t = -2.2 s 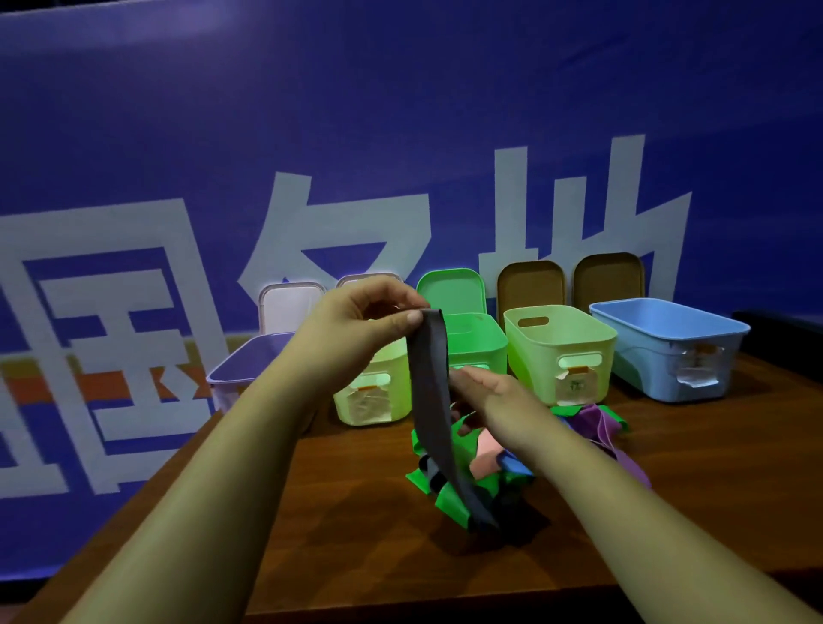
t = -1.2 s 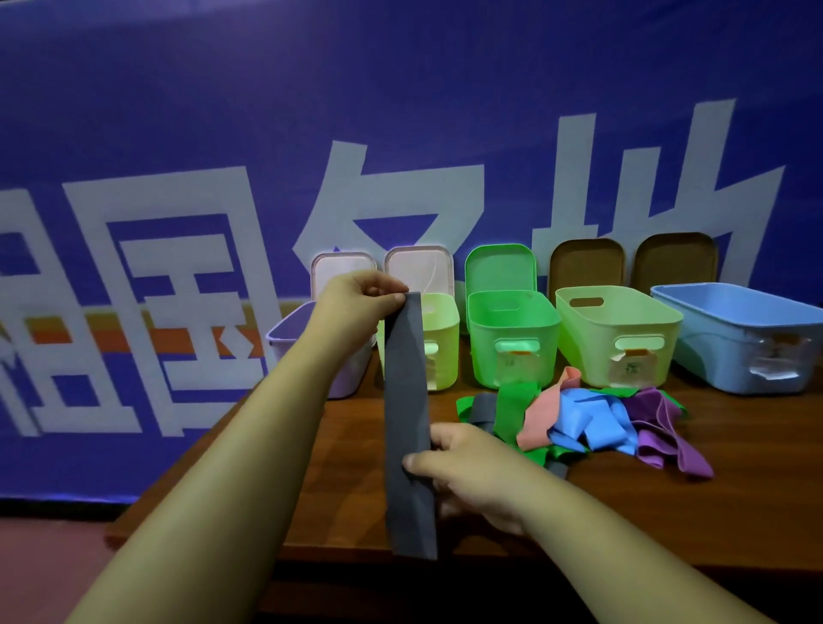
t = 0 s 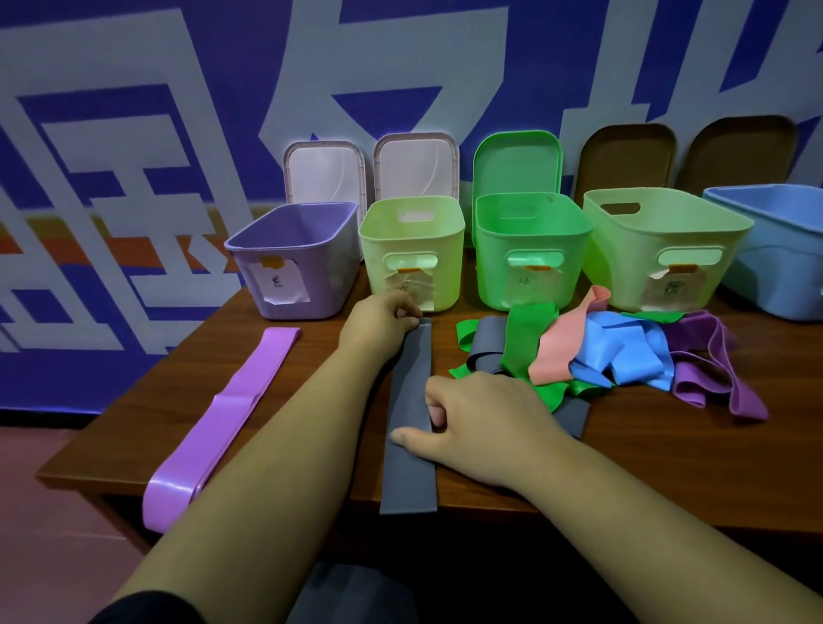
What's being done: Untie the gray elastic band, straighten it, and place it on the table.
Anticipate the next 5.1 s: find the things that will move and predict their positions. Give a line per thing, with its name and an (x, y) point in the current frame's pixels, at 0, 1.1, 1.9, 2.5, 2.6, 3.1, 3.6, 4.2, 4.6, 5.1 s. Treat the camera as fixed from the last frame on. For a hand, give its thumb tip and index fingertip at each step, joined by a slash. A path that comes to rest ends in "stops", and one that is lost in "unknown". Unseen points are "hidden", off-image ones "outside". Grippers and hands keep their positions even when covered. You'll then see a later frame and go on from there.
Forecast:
gray elastic band: (489, 345) (492, 355) (523, 297) (526, 310) (533, 311) (549, 278) (507, 256) (490, 280) (550, 237) (626, 196)
green elastic band: (527, 337) (518, 371) (519, 371) (511, 392) stops
left hand: (415, 322)/(419, 317) (491, 348)/(490, 312) (499, 245)/(492, 214) (529, 237)/(525, 250) (531, 244)/(525, 266) (490, 199)/(486, 233) (453, 148)/(460, 159) (401, 130)/(416, 147) (441, 142)/(473, 153) (547, 21)/(560, 61)
right hand: (391, 428)/(448, 416) (513, 359)/(512, 340) (545, 351)/(544, 338) (543, 275)/(526, 314) (556, 257)/(527, 296) (567, 303)/(575, 326) (557, 323)/(566, 342) (471, 302)/(461, 286) (540, 156)/(525, 151) (645, 50)/(591, 114)

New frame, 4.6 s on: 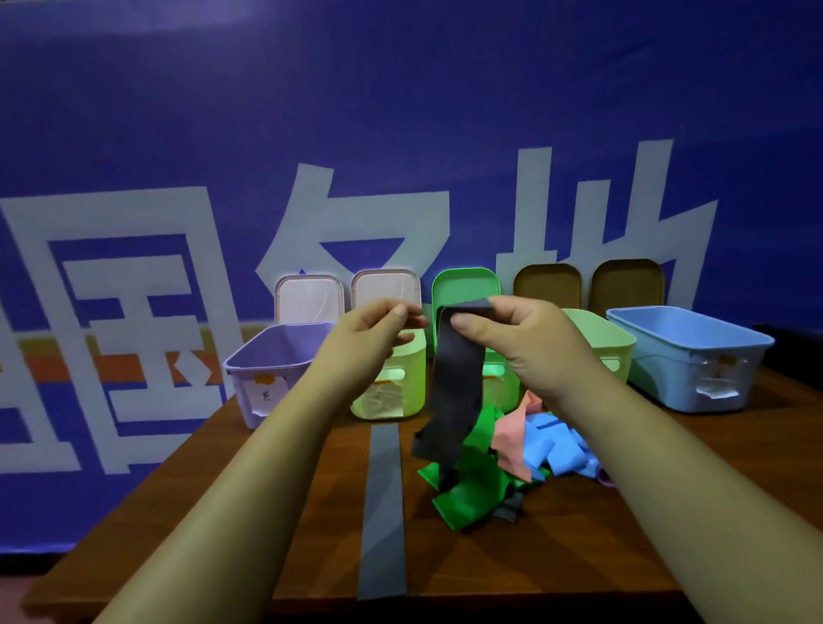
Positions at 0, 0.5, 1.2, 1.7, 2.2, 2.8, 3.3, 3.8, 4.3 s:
gray elastic band: (454, 383) (485, 366) (427, 383) (415, 380) (407, 390) (374, 495) (363, 498) (364, 504) (351, 513)
left hand: (401, 306)/(423, 310) (454, 257)/(466, 271) (400, 249)/(418, 268) (398, 264)/(417, 274) (418, 449)/(425, 433) (386, 555)/(369, 524) (380, 558)/(363, 524) (380, 559)/(362, 529) (382, 501)/(360, 510)
right hand: (461, 319)/(453, 314) (508, 269)/(487, 296) (419, 431)/(410, 432) (441, 277)/(437, 287) (434, 272)/(431, 274) (417, 371)/(418, 380) (396, 405)/(400, 414) (403, 423)/(405, 439) (402, 404)/(399, 414)

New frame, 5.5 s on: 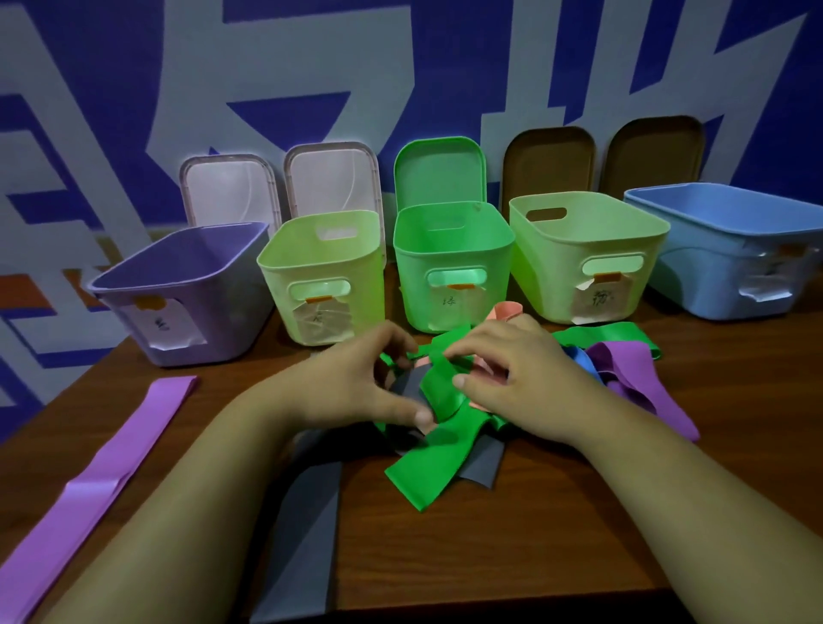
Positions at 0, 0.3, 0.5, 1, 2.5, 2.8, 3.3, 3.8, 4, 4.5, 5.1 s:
gray elastic band: (411, 392) (414, 378) (405, 360) (409, 350) (415, 273) (470, 387) (457, 431) (445, 324) (442, 282) (434, 246) (342, 249)
green elastic band: (444, 425) (448, 413) (451, 400) (445, 384) (460, 362) stops
left hand: (428, 415)/(418, 351) (420, 388)/(418, 353) (407, 358)/(411, 329) (411, 321)/(410, 279) (288, 252)/(310, 255) (427, 342)/(435, 355) (471, 383)/(477, 367) (438, 180)/(458, 157) (439, 100)/(463, 65) (416, 16)/outside (387, 413)/(384, 374)
right hand: (456, 376)/(444, 351) (466, 369)/(455, 352) (474, 361)/(470, 352) (452, 356)/(473, 390) (534, 314)/(559, 352) (540, 316)/(549, 347) (530, 313)/(527, 352) (494, 319)/(487, 342) (502, 309)/(490, 336) (475, 18)/(452, 48) outside

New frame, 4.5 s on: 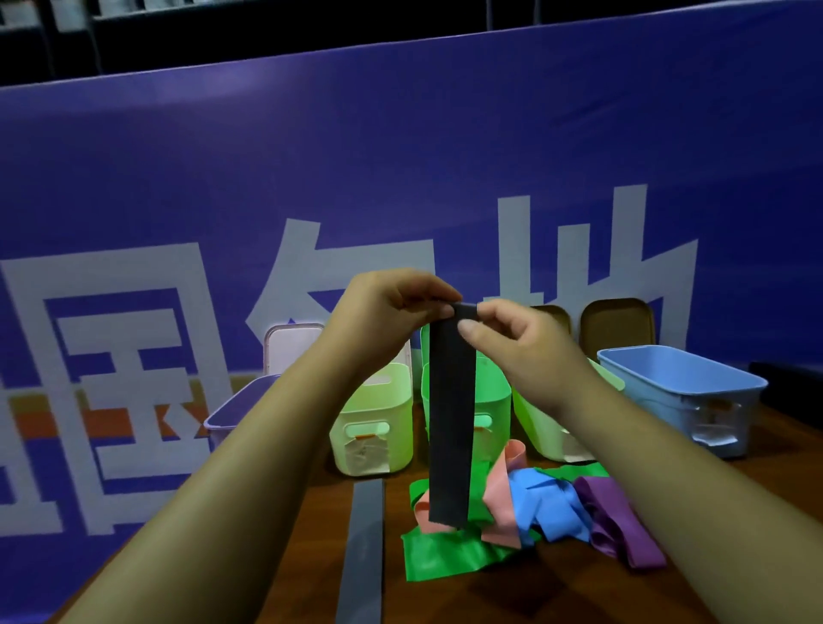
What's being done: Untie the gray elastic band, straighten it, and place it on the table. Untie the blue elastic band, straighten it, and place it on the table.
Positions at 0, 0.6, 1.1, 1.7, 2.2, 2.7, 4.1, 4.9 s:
gray elastic band: (451, 414) (397, 416) (359, 509) (356, 564) (362, 576) (349, 586) (372, 563) (372, 563)
green elastic band: (478, 495) (478, 495) (478, 495) (478, 495) (478, 495) hidden (468, 497) (467, 470)
left hand: (441, 310)/(456, 296) (424, 519)/(421, 493) outside/(351, 597) outside/(334, 614) outside/(334, 616) (358, 566)/(327, 592) (470, 481)/(480, 478) (460, 447)/(466, 453)
right hand: (467, 320)/(457, 326) (417, 301)/(406, 309) (380, 387)/(382, 397) (367, 461)/(373, 472) (371, 476)/(382, 483) (377, 459)/(379, 466) (531, 490)/(532, 495) (530, 498)/(533, 505)

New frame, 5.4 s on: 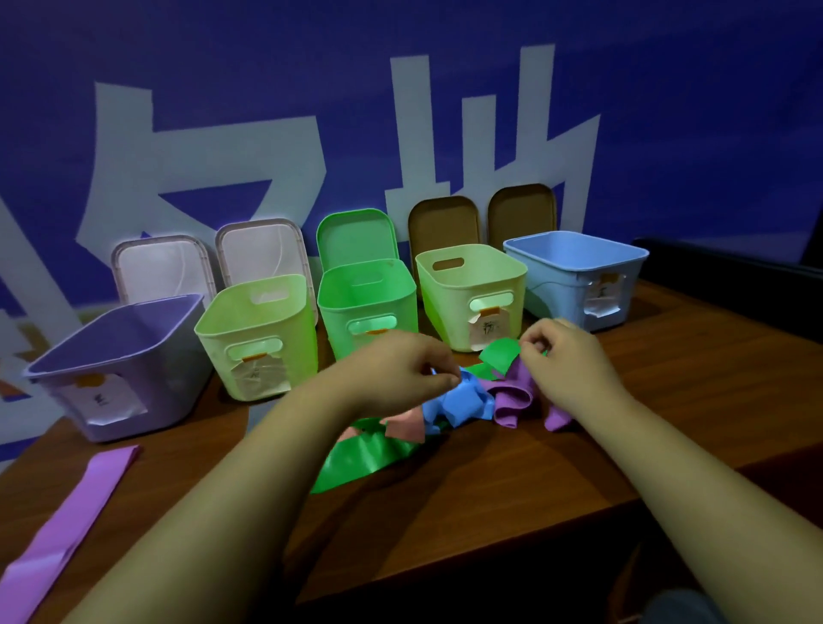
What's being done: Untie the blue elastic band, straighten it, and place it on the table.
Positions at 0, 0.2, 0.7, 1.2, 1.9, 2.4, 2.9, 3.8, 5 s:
purple elastic band: (512, 392) (512, 392) (519, 386) (502, 359) (340, 331) (314, 387) (321, 420) (305, 395) (289, 366)
left hand: (454, 374)/(456, 376) (495, 360)/(492, 342) (517, 390)/(521, 359) (497, 326)/(495, 323) (280, 277)/(296, 281) (280, 327)/(289, 333) (303, 360)/(310, 352) (276, 359)/(276, 347) (226, 257)/(226, 263)
right hand: (530, 347)/(523, 353) (548, 363)/(541, 354) (559, 370)/(573, 358) (527, 341)/(525, 358) (373, 307)/(368, 328) (320, 366)/(307, 373) (319, 390)/(316, 399) (342, 392)/(343, 405) (331, 365)/(320, 375)

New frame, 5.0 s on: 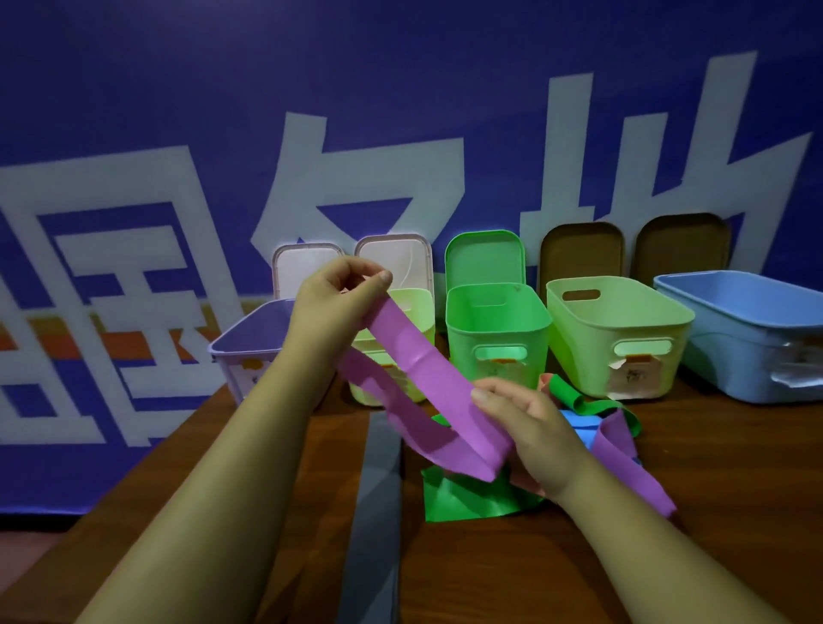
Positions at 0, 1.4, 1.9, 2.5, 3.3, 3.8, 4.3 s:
purple elastic band: (424, 386) (415, 379) (409, 324) (400, 330) (344, 370) (262, 463) (200, 505)
left hand: (383, 273)/(382, 278) (408, 258)/(409, 267) (383, 169)/(390, 182) (331, 170)/(342, 189) (201, 355)/(208, 334) (110, 577)/(103, 572) outside
right hand: (472, 395)/(456, 401) (452, 413)/(443, 406) (414, 386)/(410, 369) (430, 426)/(424, 408) (459, 385)/(456, 370) (359, 388)/(355, 373) (269, 390)/(259, 382)

